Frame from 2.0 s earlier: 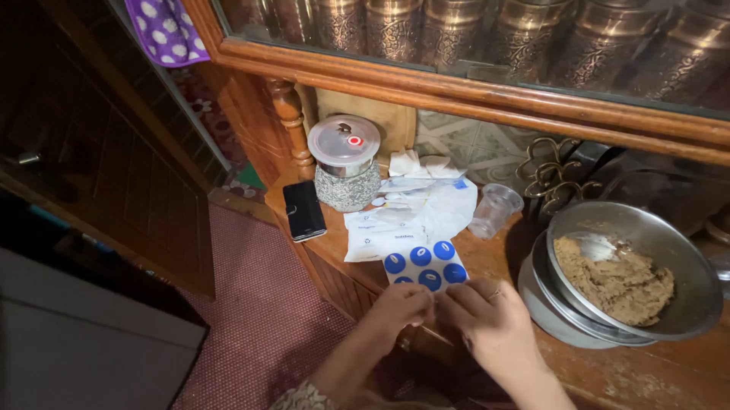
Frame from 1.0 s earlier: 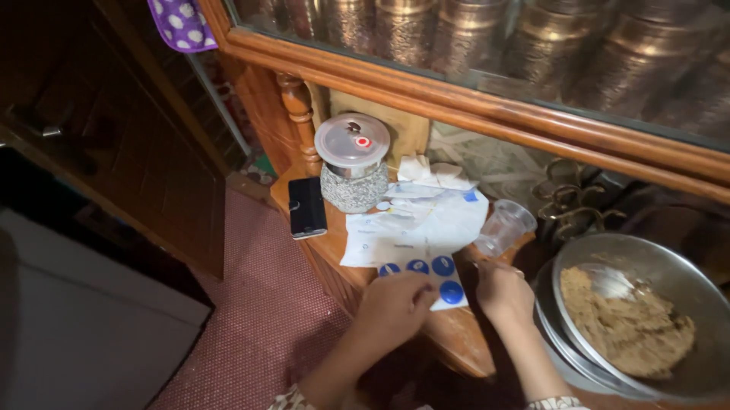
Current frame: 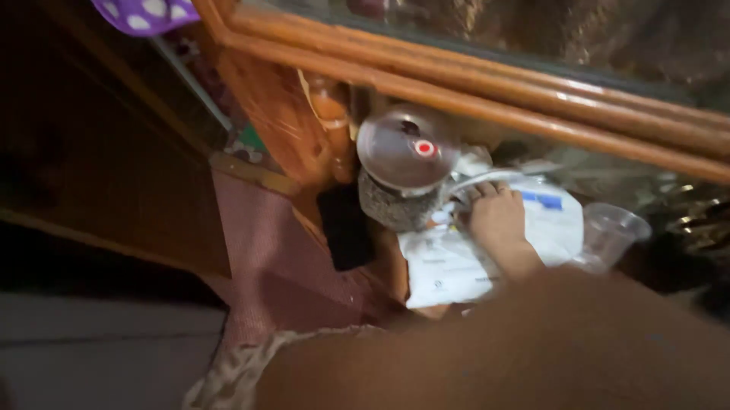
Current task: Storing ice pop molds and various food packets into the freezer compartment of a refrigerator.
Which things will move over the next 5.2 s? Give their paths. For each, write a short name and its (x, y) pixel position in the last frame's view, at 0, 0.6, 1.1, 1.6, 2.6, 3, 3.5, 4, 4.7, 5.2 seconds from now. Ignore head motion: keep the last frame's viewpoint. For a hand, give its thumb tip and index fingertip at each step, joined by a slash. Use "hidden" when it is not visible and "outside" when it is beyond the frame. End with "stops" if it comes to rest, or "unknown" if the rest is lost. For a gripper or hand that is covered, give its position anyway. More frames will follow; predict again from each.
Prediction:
white Softbox packet: (447, 269) (450, 291) (451, 277) stops
white plastic bag with blue strip: (536, 222) (530, 239) (512, 243) (536, 242) stops
bunch of white plastic spoons: hidden hidden (484, 202) (487, 229) (537, 279) (537, 285) (546, 309) (547, 309) (564, 312) (564, 311)
small translucent white plastic spoon: hidden hidden hidden hidden (616, 330) (604, 337) (620, 344) (606, 345) (593, 341) (585, 347)
right hand: (457, 216)/(467, 198) (449, 240)/(461, 228) (488, 207)/(491, 204) (543, 226)/(526, 213) (577, 340)/(571, 334) (575, 350)/(571, 340) (579, 350)/(577, 340) (573, 347)/(572, 339) (565, 348)/(569, 340) (572, 344)/(577, 338)

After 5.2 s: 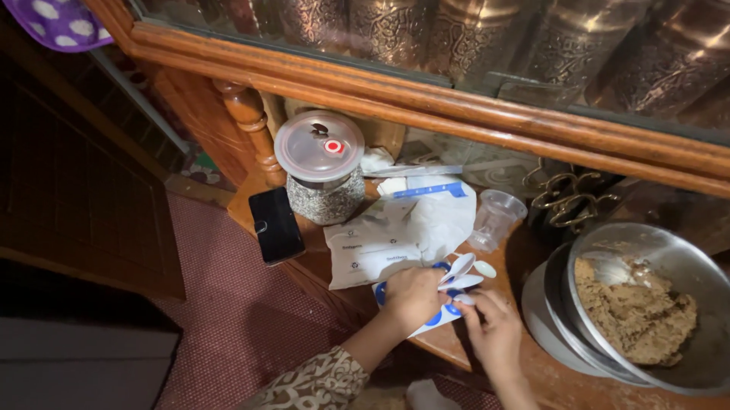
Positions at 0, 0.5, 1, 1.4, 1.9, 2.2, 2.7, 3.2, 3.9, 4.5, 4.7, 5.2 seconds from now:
bunch of white plastic spoons: (459, 273) (457, 272) (462, 266) (446, 255) (432, 257) (431, 257) (505, 293) (482, 293) (471, 291) (474, 297) stops
small translucent white plastic spoon: (463, 300) (462, 297) (467, 297) (461, 298) (461, 298) (461, 298) (459, 291) stops
left hand: (447, 297)/(440, 287) (445, 299)/(437, 287) (451, 282)/(443, 273) (442, 276)/(432, 266) (431, 279)/(419, 271) (430, 280)/(419, 273) (481, 317)/(483, 305) (452, 294)/(455, 277) (454, 279)/(452, 276) (414, 303)/(412, 269) (419, 335)/(408, 286) (407, 338)/(354, 274)
right hand: (460, 301)/(466, 295) (463, 297)/(464, 292) (466, 305)/(476, 276) (493, 289)/(493, 269) (448, 307)/(460, 290) (451, 306)/(465, 286) (478, 296)/(469, 275) (448, 307)/(461, 286) (440, 308)/(448, 285) stops

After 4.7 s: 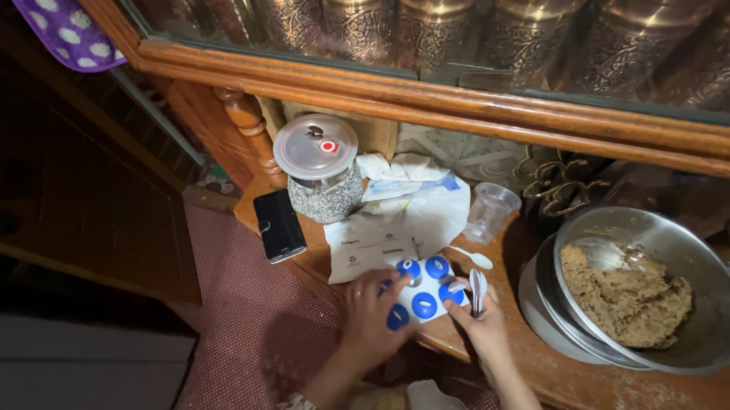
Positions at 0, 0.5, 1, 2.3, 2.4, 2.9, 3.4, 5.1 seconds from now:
white ice pop mold with blue lids: (417, 290) (414, 290) (403, 288) (378, 296) (366, 307) (287, 357) outside outside
bunch of white plastic spoons: (477, 290) (476, 287) (394, 292) (449, 274) (444, 277) (441, 283) stops
left hand: (420, 324)/(406, 276) (411, 331)/(358, 269) (408, 320)/(352, 262) (378, 321)/(324, 274) (369, 330)/(312, 282) (298, 382)/(229, 342) outside outside
right hand: (446, 303)/(455, 281) (445, 302)/(453, 280) (412, 296)/(406, 272) (458, 290)/(460, 268) (457, 290)/(454, 271) (386, 302)/(384, 277) outside/(99, 394) unknown

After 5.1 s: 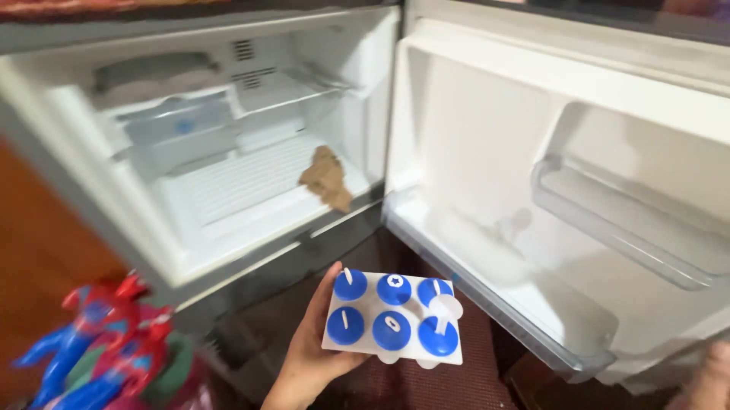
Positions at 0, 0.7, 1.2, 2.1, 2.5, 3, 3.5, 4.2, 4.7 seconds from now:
white ice pop mold with blue lids: (394, 315) (479, 202) (480, 199) (447, 190) stops
left hand: (367, 353)/(336, 266) (448, 218)/(442, 157) (449, 214)/(448, 155) (525, 267)/(543, 210) outside outside outside outside outside

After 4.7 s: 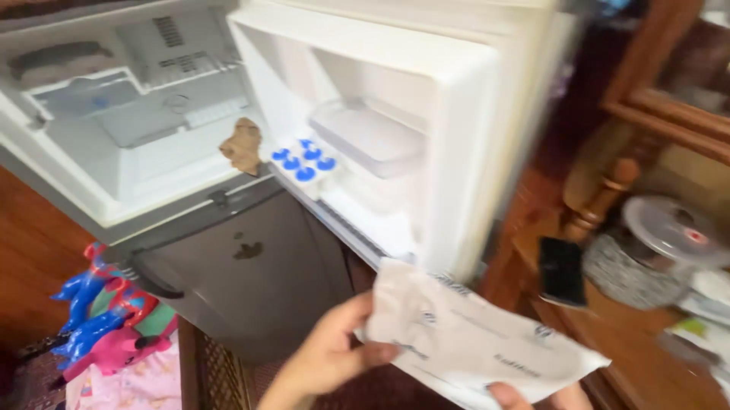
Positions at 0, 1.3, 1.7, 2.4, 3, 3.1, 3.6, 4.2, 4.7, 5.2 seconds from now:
gray freezer door: (394, 142) (394, 142) (394, 142) (394, 142) (394, 142) (394, 142) (394, 142) (83, 167) (75, 119) (75, 116)
white Softbox packet: (479, 339) (358, 192) (353, 205) (353, 205) (353, 205) (353, 205) hidden hidden hidden hidden
clear plastic packet with green and white label: (698, 347) (698, 347) (698, 347) (698, 347) (672, 333) (674, 343) (550, 256) (206, 217) (152, 179) (229, 193)
left hand: (396, 354)/(403, 300) (337, 189)/(331, 153) (338, 186)/(329, 151) (625, 378)/(648, 343) (605, 304)/(589, 260) (560, 242)/(525, 201) (452, 237)/(402, 196) (195, 275)/(141, 255) (134, 216)/(77, 191) (155, 204)/(104, 178)
right hand: (511, 375)/(525, 326) (369, 215)/(415, 196) (378, 230)/(406, 205) (636, 354)/(658, 338) (698, 350)/(698, 343) (699, 359)/(700, 354) (576, 280)/(576, 265) (254, 213)/(237, 200) (200, 184)/(192, 176) (279, 202)/(272, 196)

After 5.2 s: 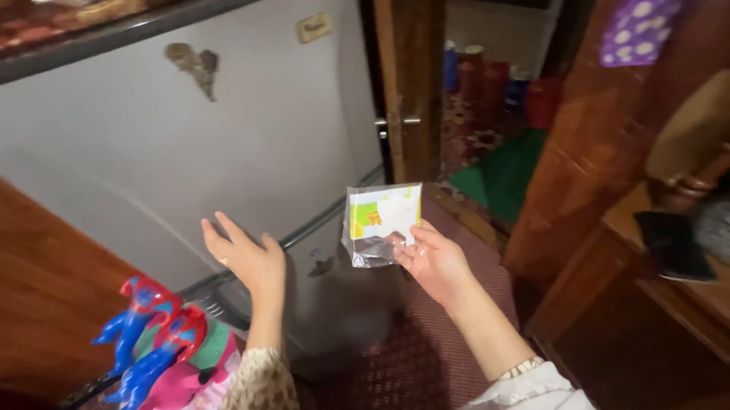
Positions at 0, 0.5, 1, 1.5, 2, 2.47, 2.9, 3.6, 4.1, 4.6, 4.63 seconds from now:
gray freezer door: (200, 148) (301, 125) (301, 125) hidden hidden hidden hidden hidden hidden hidden hidden
clear plastic packet with green and white label: (383, 224) (577, 277) outside outside outside outside outside stops
left hand: (271, 237)/(224, 213) (504, 273)/(505, 265) outside outside outside outside outside outside outside outside outside
right hand: (416, 228)/(405, 221) (610, 293)/(598, 285) outside outside outside outside outside outside outside outside outside

